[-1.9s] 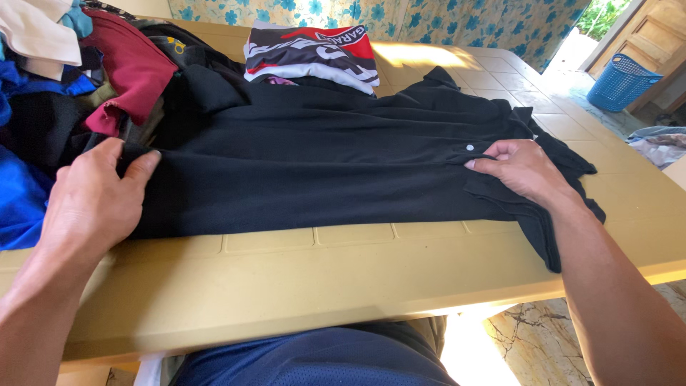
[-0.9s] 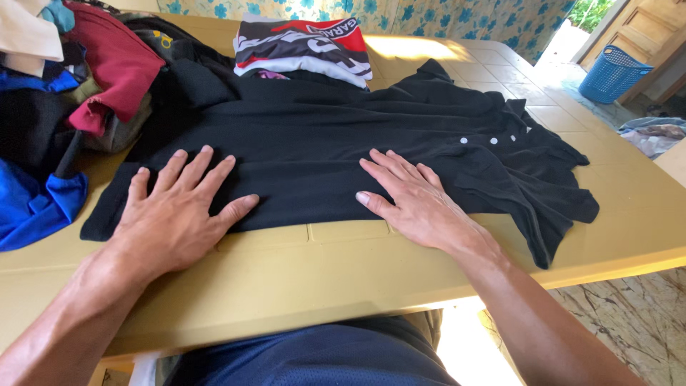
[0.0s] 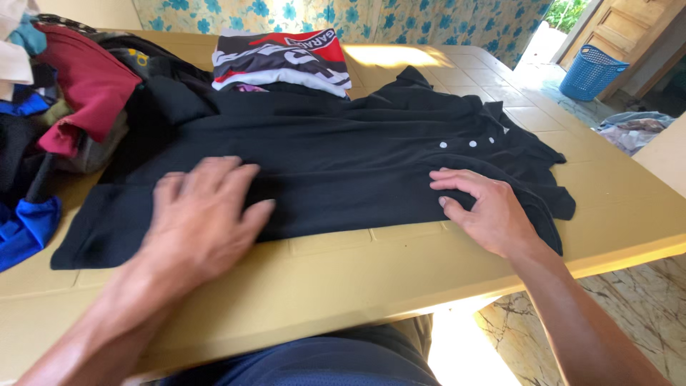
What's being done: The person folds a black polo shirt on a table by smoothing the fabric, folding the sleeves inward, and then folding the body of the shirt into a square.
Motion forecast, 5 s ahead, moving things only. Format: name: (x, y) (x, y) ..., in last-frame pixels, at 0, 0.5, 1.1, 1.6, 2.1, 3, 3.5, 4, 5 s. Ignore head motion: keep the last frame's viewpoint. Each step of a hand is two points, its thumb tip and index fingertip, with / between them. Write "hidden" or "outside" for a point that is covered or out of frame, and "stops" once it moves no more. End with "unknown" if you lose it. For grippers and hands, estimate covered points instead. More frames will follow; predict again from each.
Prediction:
black polo shirt: (319, 163) (331, 157) (333, 157) (337, 158) (328, 156) (333, 158) (336, 159) (335, 157) (335, 151)
left hand: (265, 210)/(247, 169) (462, 194)/(459, 190) (470, 194)/(470, 180) (473, 197)/(475, 168) (496, 181)/(503, 153) (460, 142)/(446, 104) (500, 214)/(492, 179) (478, 181)/(478, 154) (430, 112)/(425, 108)
right hand: (442, 203)/(432, 183) (507, 205)/(504, 166) (555, 134)/(560, 126) (532, 175)/(547, 154) (532, 184)/(545, 183) (552, 179)/(574, 154) (550, 172)/(562, 154) (561, 161)/(561, 154) (490, 120)/(497, 127)

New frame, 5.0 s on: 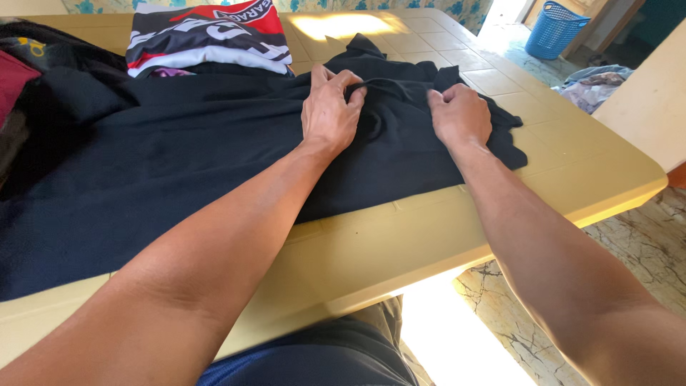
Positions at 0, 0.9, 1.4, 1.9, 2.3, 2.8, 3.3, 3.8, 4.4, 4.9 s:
left hand: (362, 92)/(358, 87) (361, 88)/(367, 78) (383, 94)/(386, 87) (393, 131)/(393, 130) (383, 145)/(390, 120) (380, 142)/(377, 118) (379, 146)/(376, 120) (383, 154)/(384, 116) (392, 166)/(383, 159) (399, 161)/(390, 149)
right hand: (435, 95)/(444, 102) (471, 74)/(483, 69) (506, 83)/(508, 91) (481, 109)/(493, 109) (462, 117)/(480, 114) (484, 110)/(491, 106) (484, 117)/(497, 104) (469, 130)/(479, 115) (484, 130)/(476, 114) (485, 131)/(484, 113)

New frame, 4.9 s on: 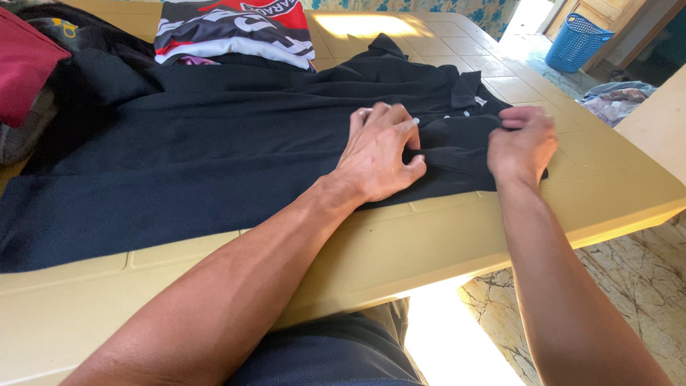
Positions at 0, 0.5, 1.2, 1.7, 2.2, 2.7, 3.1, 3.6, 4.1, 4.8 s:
left hand: (418, 160)/(410, 148) (410, 140)/(406, 133) (406, 162)/(403, 139) (416, 169)/(401, 141) (413, 170)/(399, 138) (413, 169)/(399, 138) (401, 162)/(386, 144) (401, 168)/(403, 138) (411, 169)/(413, 141) (417, 174)/(414, 138)
right hand: (502, 138)/(503, 120) (517, 127)/(526, 112) (517, 120)/(518, 114) (492, 137)/(510, 137) (493, 145)/(501, 132) (506, 135)/(507, 121) (470, 136)/(480, 127) (479, 141)/(481, 127) (462, 140)/(474, 125) (458, 142)/(472, 121)

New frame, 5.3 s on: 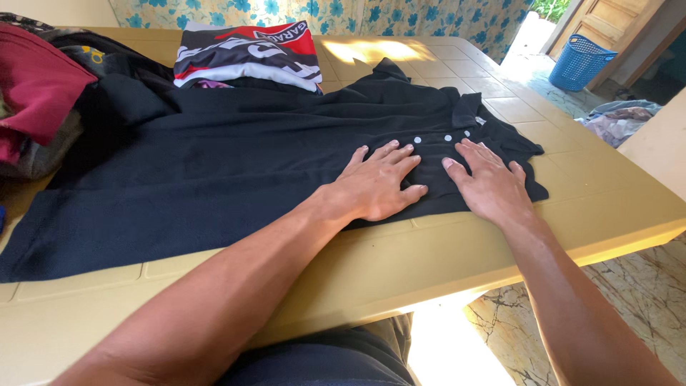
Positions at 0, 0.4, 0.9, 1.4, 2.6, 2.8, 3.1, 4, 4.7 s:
black polo shirt: (297, 157) (297, 157) (289, 158) (291, 169) (300, 198) (299, 195) (303, 197) (293, 201) (294, 193)
left hand: (421, 192)/(414, 157) (382, 211)/(377, 168) (246, 194)/(238, 156) (212, 210)/(203, 162) (186, 152)/(169, 128) (175, 143)/(162, 118) (161, 133)/(155, 109) (152, 135)/(136, 117) (135, 90)/(112, 73)
right hand: (447, 164)/(461, 145) (451, 165)/(464, 150) (441, 150)/(455, 141) (437, 167)/(451, 144) (396, 135)/(411, 120) (386, 120)/(397, 96) (358, 117)/(352, 82) (379, 114)/(391, 100) (388, 101)/(395, 95)

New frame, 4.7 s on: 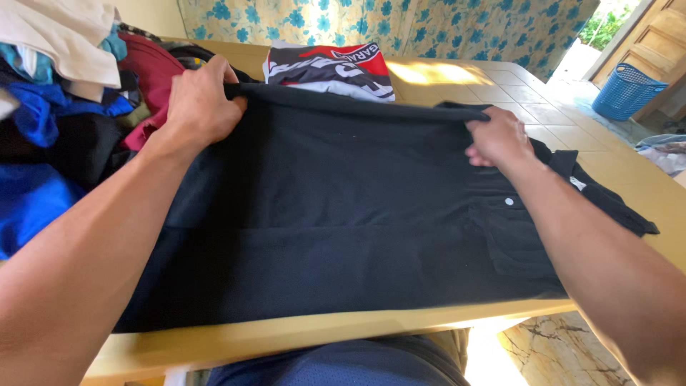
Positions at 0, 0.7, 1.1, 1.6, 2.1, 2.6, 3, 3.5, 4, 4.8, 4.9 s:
black polo shirt: (367, 204) (367, 218) (367, 225) (368, 224) (364, 226) (370, 224) (370, 227) (365, 222) (371, 224) stops
left hand: (247, 102)/(230, 86) (238, 158)/(234, 141) (211, 202)/(207, 179) (208, 212)/(205, 195) (222, 213)/(217, 191) (217, 209)/(217, 186) (226, 159)/(216, 148) (192, 138)/(186, 137) (199, 148)/(202, 145) (225, 223)/(213, 215) (238, 203)/(217, 205)
right hand: (472, 124)/(476, 118) (482, 162)/(483, 148) (513, 182)/(509, 174) (490, 163)/(507, 155) (591, 191)/(624, 161) (468, 197)/(477, 195) (473, 158)/(472, 148) (487, 157)/(488, 158) (454, 165)/(458, 160) (432, 222)/(439, 219) (437, 207)/(440, 204)

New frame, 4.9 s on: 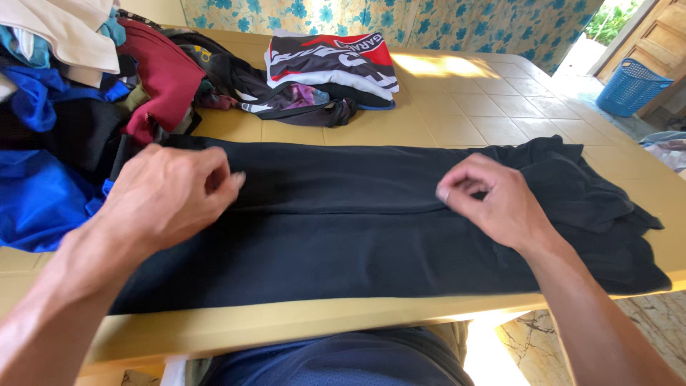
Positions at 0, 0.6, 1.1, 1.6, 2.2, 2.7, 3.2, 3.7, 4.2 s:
black polo shirt: (375, 218) (375, 218) (375, 218) (378, 220) (388, 219) (386, 231) (387, 214) (391, 208) (401, 192)
left hand: (237, 190)/(215, 192) (383, 191)/(375, 159) (453, 169)/(446, 149) (460, 161)/(457, 143) (466, 161)/(469, 143) (466, 129)/(459, 127) (481, 125)/(471, 126) (472, 130)/(463, 128) (585, 189)/(552, 178)
right hand: (440, 197)/(443, 194) (494, 179)/(500, 160) (542, 176)/(555, 176) (548, 128)/(563, 144) (571, 133)/(575, 123) (573, 133)/(577, 125) (571, 136)/(578, 124) (570, 134)/(575, 126) (584, 128)/(590, 123)

